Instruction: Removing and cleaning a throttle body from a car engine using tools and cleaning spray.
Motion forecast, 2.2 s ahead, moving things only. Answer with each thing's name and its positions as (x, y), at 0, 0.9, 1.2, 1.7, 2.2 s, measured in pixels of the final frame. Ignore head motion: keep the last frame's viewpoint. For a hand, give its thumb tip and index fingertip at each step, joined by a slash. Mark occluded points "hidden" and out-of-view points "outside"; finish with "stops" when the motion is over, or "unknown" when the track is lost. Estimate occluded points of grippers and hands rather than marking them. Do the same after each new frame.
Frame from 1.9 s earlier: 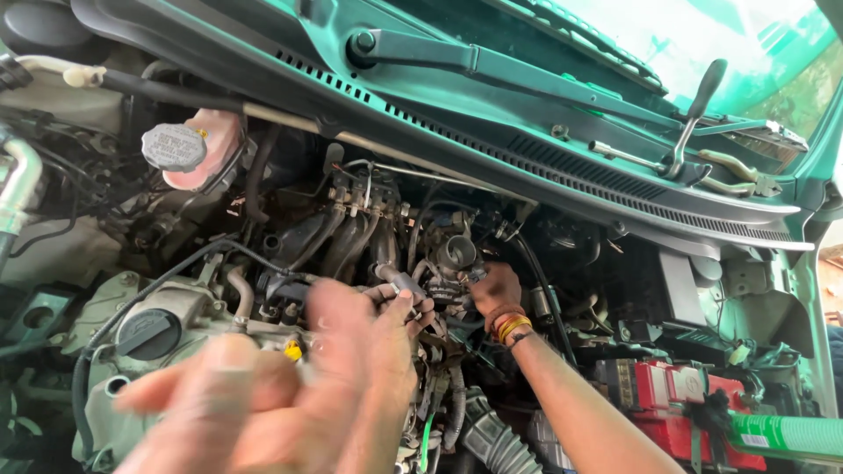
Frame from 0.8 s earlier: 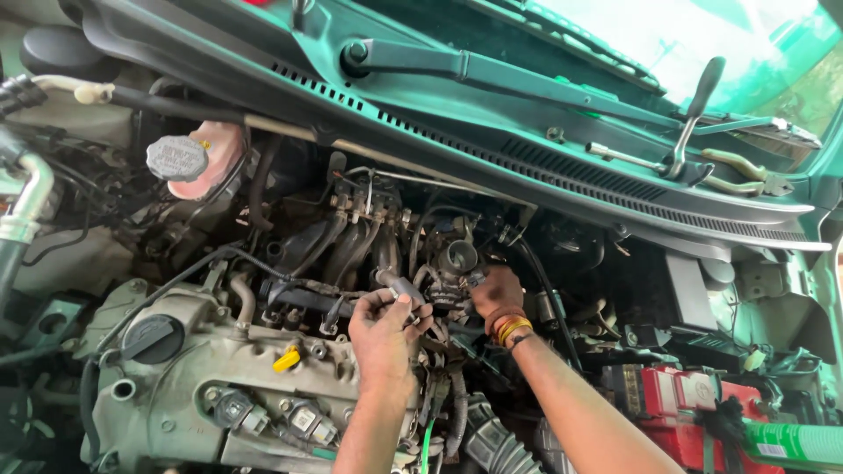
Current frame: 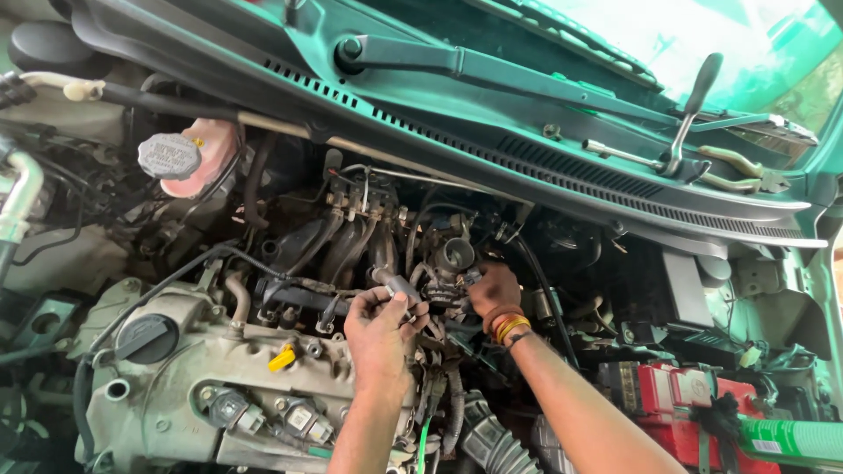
small metal bolt: (391, 292) (392, 293) (394, 295) (418, 301) (444, 308)
left hand: (400, 294)/(392, 294) (401, 294)/(393, 294) (401, 297)/(391, 295) (406, 300)/(398, 289) (452, 314)/(442, 303)
right hand: (465, 277)/(472, 277) (466, 278)/(470, 273) (469, 282)/(471, 275) (470, 285)/(472, 276) (483, 337)/(478, 332)

